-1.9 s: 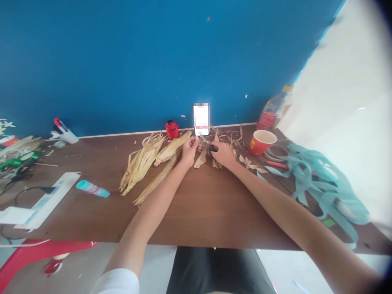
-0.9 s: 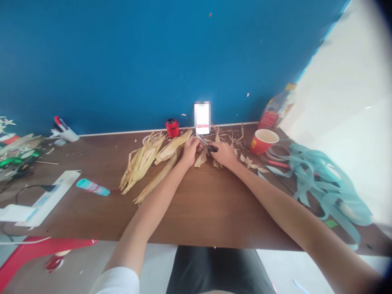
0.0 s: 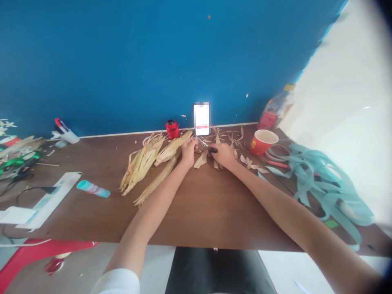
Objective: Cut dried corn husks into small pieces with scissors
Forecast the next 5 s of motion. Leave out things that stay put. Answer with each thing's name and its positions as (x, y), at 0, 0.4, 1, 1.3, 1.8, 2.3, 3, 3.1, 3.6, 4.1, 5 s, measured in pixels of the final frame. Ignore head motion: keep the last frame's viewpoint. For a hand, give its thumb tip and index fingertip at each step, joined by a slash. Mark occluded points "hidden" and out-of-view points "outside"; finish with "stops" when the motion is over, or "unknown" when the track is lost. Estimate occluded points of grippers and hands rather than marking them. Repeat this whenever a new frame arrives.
black-handled scissors: (208, 147) (209, 145) (209, 145) (211, 143) (215, 142) (215, 142) (217, 141) (216, 141) (209, 146) stops
small dried corn husk piece: (197, 141) (198, 141) (202, 143) (206, 144) (208, 144) (208, 143) (209, 143) (209, 143) (200, 141) (197, 141) (196, 141)
left hand: (198, 139)/(197, 142) (199, 137)/(197, 141) (204, 144)/(201, 144) (209, 145)/(204, 142) (208, 144)/(203, 142) (207, 144)/(205, 142) (210, 144)/(208, 144) (209, 143)/(207, 145) (201, 138)/(200, 142) (199, 137)/(196, 142) (198, 137)/(197, 143)
right hand: (212, 152)/(208, 148) (212, 150)/(208, 146) (212, 150)/(208, 145) (210, 149)/(208, 141) (212, 147)/(212, 138) (210, 148)/(210, 138) (213, 147)/(212, 137) (212, 148)/(211, 138) (211, 151)/(207, 146) stops

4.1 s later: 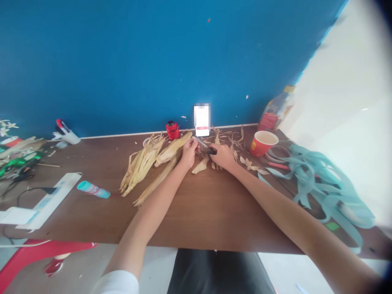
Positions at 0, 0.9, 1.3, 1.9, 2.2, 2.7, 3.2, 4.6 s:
black-handled scissors: (206, 148) (206, 148) (207, 148) (207, 147) (207, 147) (208, 147) (208, 147) (214, 142)
right hand: (210, 153)/(207, 148) (211, 153)/(207, 150) (212, 153)/(207, 149) (211, 152)/(207, 147) (211, 153)/(207, 147) (212, 152)/(207, 148) (211, 152)/(207, 147) (214, 148)/(212, 140)

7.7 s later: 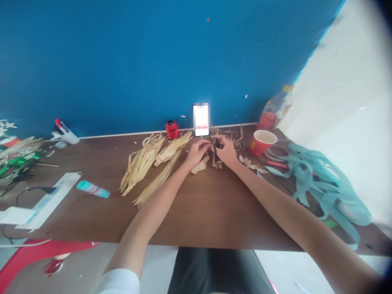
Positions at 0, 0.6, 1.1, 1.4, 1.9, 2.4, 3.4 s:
black-handled scissors: (217, 142) (211, 145) (208, 147) (208, 147) (207, 147) (207, 147) (216, 142)
small dried corn husk piece: (209, 145) (201, 144) (200, 142) (200, 143) (199, 142) (199, 143) (207, 144)
left hand: (209, 145)/(211, 144) (200, 141)/(200, 144) (200, 140)/(199, 143) (199, 139)/(199, 143) (199, 138)/(198, 142) (198, 138)/(197, 142) (206, 142)/(206, 144)
right hand: (212, 147)/(212, 138) (212, 150)/(208, 144) (211, 152)/(206, 147) (211, 152)/(206, 147) (211, 152)/(205, 147) (211, 152)/(205, 147) (213, 145)/(211, 141)

